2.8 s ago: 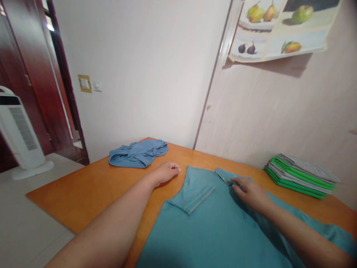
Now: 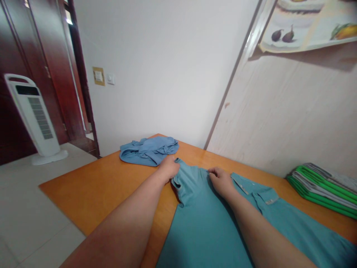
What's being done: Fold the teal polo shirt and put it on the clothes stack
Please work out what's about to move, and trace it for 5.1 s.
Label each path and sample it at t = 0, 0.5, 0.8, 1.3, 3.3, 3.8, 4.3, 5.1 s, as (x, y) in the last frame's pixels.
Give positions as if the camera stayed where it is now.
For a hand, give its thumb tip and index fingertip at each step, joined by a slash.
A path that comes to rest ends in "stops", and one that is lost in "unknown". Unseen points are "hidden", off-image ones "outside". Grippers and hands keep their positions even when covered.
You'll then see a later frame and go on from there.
teal polo shirt: (237, 234) (234, 232) (233, 233) (234, 234) (241, 234) (240, 235) (242, 238) (244, 242)
left hand: (180, 169)/(180, 168) (175, 167)/(174, 166) (173, 169)/(173, 167) (173, 168)/(173, 167) (195, 161)/(192, 160) (204, 177)/(204, 178) (199, 221)/(205, 212) (199, 209)/(202, 214)
right hand: (211, 174)/(208, 173) (203, 176)/(203, 171) (202, 175)/(204, 169) (198, 176)/(200, 169) (207, 163)/(202, 169) (215, 167)/(212, 174) (216, 180)/(216, 177) (218, 182)/(217, 180)

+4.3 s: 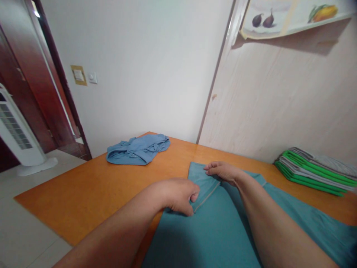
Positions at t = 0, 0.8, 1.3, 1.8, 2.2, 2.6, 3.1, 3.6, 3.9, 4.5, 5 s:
teal polo shirt: (231, 225) (233, 228) (231, 226) (229, 225) (226, 227) (223, 227) (223, 228) (230, 229) stops
left hand: (189, 214)/(194, 205) (188, 203)/(191, 207) (192, 209)/(192, 205) (189, 202)/(192, 206) (179, 179)/(177, 182) (175, 175)/(173, 176) (178, 165)/(176, 166) (198, 216)/(197, 208) (199, 215)/(197, 206) (202, 209)/(200, 197) (202, 209)/(201, 197)
right hand: (206, 173)/(206, 170) (208, 174)/(208, 173) (202, 162)/(200, 159) (196, 163)/(194, 158) (185, 174)/(187, 166) (178, 179)/(182, 168) (185, 165)/(183, 163) (206, 162)/(205, 162) (208, 160)/(207, 161) (204, 158)/(203, 159) (208, 156)/(207, 157)

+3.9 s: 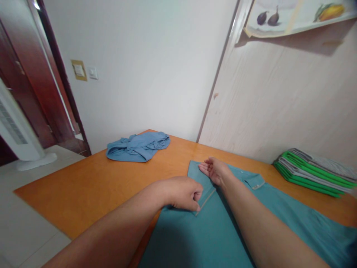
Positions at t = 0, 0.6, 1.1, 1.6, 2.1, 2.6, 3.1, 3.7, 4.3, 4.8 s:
teal polo shirt: (228, 227) (227, 225) (227, 226) (229, 226) (227, 225) (231, 232) (243, 245) stops
left hand: (197, 212)/(196, 204) (201, 207)/(199, 195) (201, 207)/(200, 195) (203, 212)/(205, 200) (205, 213)/(210, 200) (205, 214)/(211, 199) (205, 213)/(211, 199) (214, 202)/(215, 187) (213, 210)/(213, 188) (226, 198)/(217, 180)
right hand: (208, 159)/(207, 160) (203, 157)/(203, 158) (207, 155)/(207, 156) (212, 155)/(208, 157) (212, 155)/(209, 157) (217, 148)/(217, 151) (213, 185)/(214, 176) (263, 206)/(266, 196) unknown

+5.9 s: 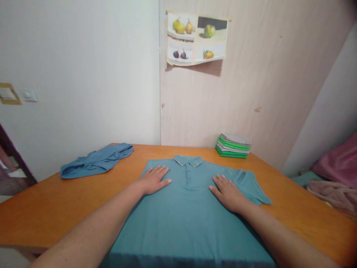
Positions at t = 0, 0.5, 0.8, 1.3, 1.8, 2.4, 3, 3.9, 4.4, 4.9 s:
right hand: (209, 189)/(213, 179) (207, 186)/(209, 176) (207, 185)/(209, 176) (251, 171)/(251, 178) (244, 176)/(249, 179) (242, 164)/(244, 165) (226, 160)/(226, 165) (207, 178)/(210, 169) (222, 164)/(217, 168) (231, 160)/(222, 163)

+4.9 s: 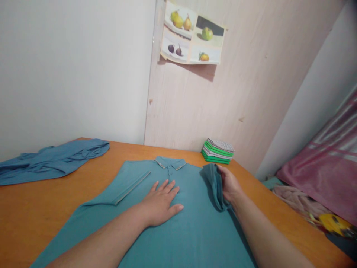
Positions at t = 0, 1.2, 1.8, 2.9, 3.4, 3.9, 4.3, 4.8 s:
teal polo shirt: (168, 227) (169, 222) (169, 218) (169, 221) (164, 228) stops
right hand: (218, 167)/(208, 170) (197, 174)/(201, 170) (191, 182)/(192, 183) (195, 176)/(200, 171) (184, 182)/(189, 174) unknown

